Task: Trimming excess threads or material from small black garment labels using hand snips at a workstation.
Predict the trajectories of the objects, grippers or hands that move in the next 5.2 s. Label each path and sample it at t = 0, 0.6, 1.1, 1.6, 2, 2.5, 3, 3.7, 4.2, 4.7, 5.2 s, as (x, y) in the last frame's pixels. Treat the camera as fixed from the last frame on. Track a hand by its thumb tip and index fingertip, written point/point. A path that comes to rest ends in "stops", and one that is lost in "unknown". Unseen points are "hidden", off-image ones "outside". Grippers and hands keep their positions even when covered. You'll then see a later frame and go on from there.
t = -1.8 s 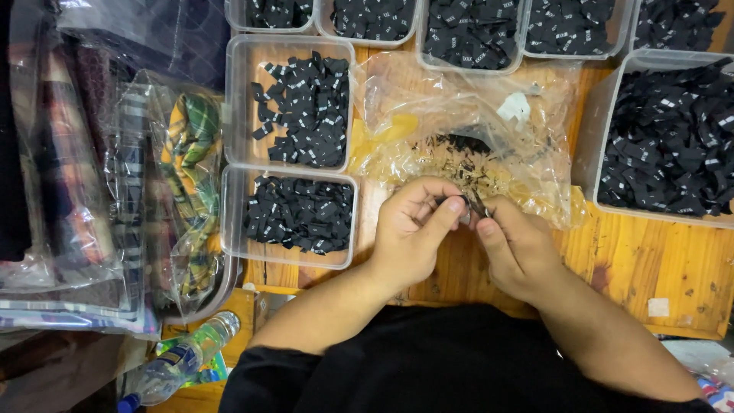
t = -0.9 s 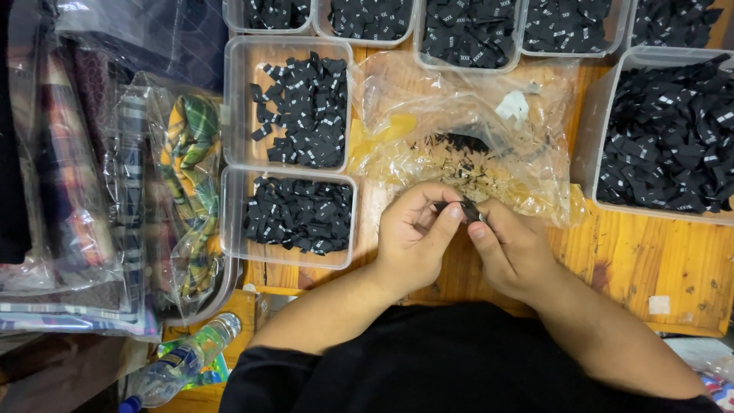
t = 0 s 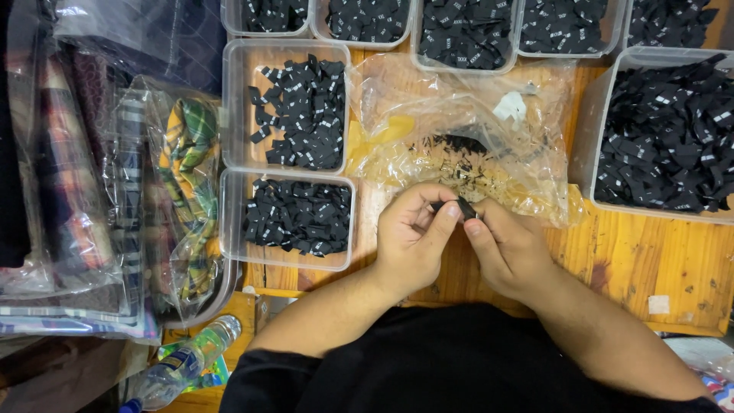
black thread snips: (467, 210) (466, 210) (468, 212) (468, 212) (476, 202) (465, 208) (466, 210) (515, 215) (512, 208) (499, 209) (516, 207)
small black garment label: (440, 205) (438, 206) (440, 207) (442, 210) (440, 205) (439, 202) (440, 204) (457, 206) (463, 206) (463, 201) (473, 205)
left hand: (450, 204)/(454, 198) (450, 205)/(454, 199) (453, 206)/(457, 200) (454, 210)/(458, 208) (450, 201)/(454, 199) (451, 201)/(456, 197) (450, 204)/(455, 197) (470, 208)/(475, 197) (470, 209)/(472, 199) (467, 203)/(468, 197) (472, 211)/(476, 198)
right hand: (473, 217)/(466, 232) (474, 218)/(467, 234) (473, 219)/(466, 231) (475, 218)/(467, 233) (481, 207)/(469, 232) (471, 215)/(463, 228) (471, 218)/(464, 231) (487, 208)/(483, 195) (487, 203)/(484, 200) (473, 210)/(473, 205) (487, 205)/(484, 199)

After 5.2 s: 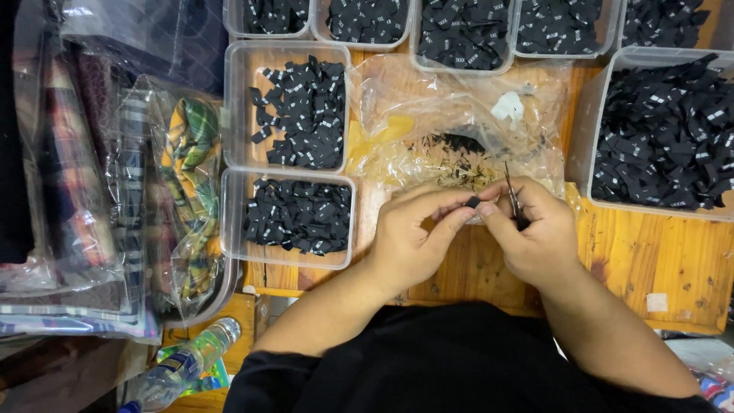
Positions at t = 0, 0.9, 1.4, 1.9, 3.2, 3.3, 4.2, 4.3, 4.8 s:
black thread snips: (515, 204) (498, 206) (471, 204) (468, 206) (466, 205) (466, 205) (465, 199) (468, 196) (477, 190)
small black garment label: (473, 202) (461, 196) (456, 196) (456, 200) (457, 200) (457, 199) (456, 194) (454, 192) (456, 188)
left hand: (472, 207)/(476, 194) (457, 198)/(460, 188) (452, 198)/(456, 188) (454, 201)/(457, 193) (454, 201)/(456, 198) (456, 202)/(458, 200) (454, 196)/(458, 192) (451, 192)/(455, 188) (449, 191)/(456, 180)
right hand: (486, 202)/(484, 196) (480, 205)/(473, 200) (476, 214)/(467, 220) (475, 216)/(467, 225) (474, 209)/(468, 225) (473, 210)/(468, 225) (475, 203)/(467, 222) (482, 200)/(469, 224) (490, 197)/(470, 222)

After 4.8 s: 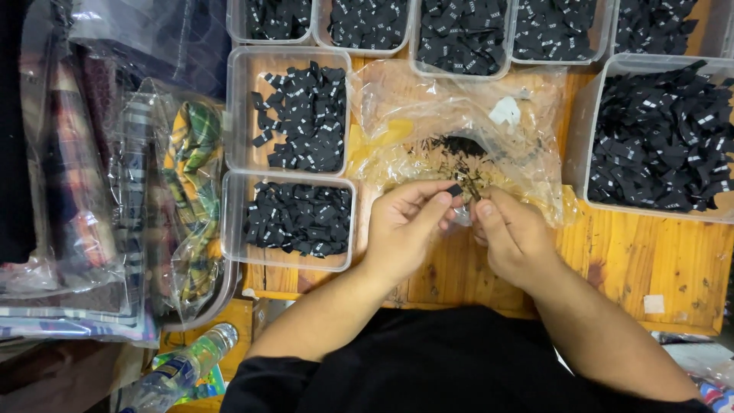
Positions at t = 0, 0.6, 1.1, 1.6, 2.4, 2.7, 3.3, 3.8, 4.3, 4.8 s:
black thread snips: (475, 193) (463, 203) (463, 204) (467, 202) (464, 206) (481, 194) (495, 206) (507, 190) (500, 133) outside
small black garment label: (454, 190) (452, 198) (453, 200) (453, 197) (455, 201) (455, 193) (458, 203) (455, 197) (446, 137) outside
left hand: (447, 193)/(455, 183) (453, 200)/(455, 194) (452, 203)/(455, 196) (451, 201)/(452, 194) (453, 206)/(454, 197) (450, 197)/(457, 190) (445, 210)/(461, 194) (466, 214)/(463, 199) (468, 236)/(475, 234) (483, 249)/(490, 245)
right hand: (487, 199)/(469, 224) (469, 210)/(463, 221) (469, 211)/(464, 224) (477, 208)/(469, 221) (472, 212)/(469, 228) (490, 202)/(474, 219) (474, 200)/(472, 188) (472, 192)/(474, 185) (465, 131)/(468, 129) outside

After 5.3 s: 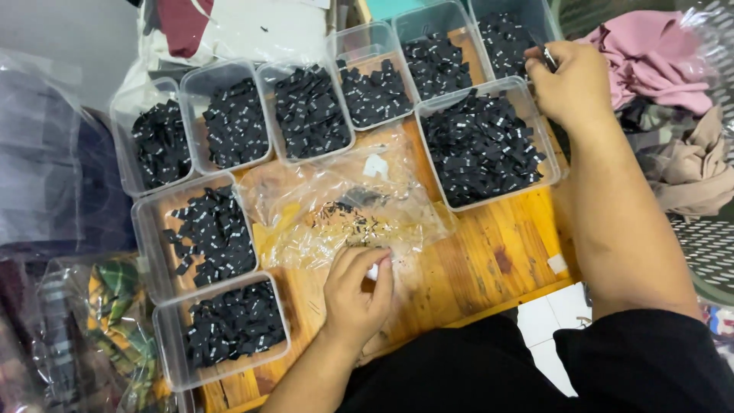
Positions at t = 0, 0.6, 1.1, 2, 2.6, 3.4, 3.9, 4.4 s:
black thread snips: (546, 55) (472, 150) (474, 145) (399, 252) (394, 236) (373, 245) (369, 246) (368, 249)
small black garment label: hidden hidden hidden (362, 239) (362, 244) (354, 245) (345, 251) (350, 250)
left hand: (385, 259)/(391, 252) (389, 261)/(393, 252) (386, 260)/(390, 253) (357, 247)/(353, 234) (356, 250)/(348, 240) (352, 249)/(353, 243) stops
right hand: (531, 62)/(526, 60) (473, 161)/(494, 159) (483, 159)/(481, 150) (391, 257)/(374, 232) (375, 242)/(372, 236) (376, 250)/(371, 251) (377, 254)/(376, 258) (376, 256)/(379, 260)

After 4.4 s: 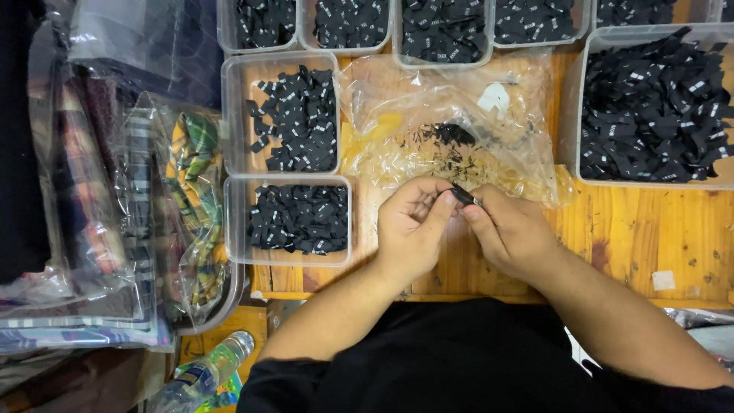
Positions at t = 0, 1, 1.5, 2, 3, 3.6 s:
black thread snips: (463, 196) (465, 194) (464, 194) (474, 185) (467, 195) (507, 199)
small black garment label: (451, 190) (451, 189) (451, 188) (455, 187) (457, 191) (463, 199)
left hand: (448, 194)/(453, 188) (449, 192)/(452, 186) (450, 192)/(452, 186) (454, 192)/(455, 181) (456, 194)/(459, 190) (474, 203)/(470, 179)
right hand: (472, 207)/(471, 212) (476, 203)/(472, 210) (475, 203)/(472, 212) (486, 190)/(477, 206) (476, 199)/(470, 210) (483, 198)/(481, 190)

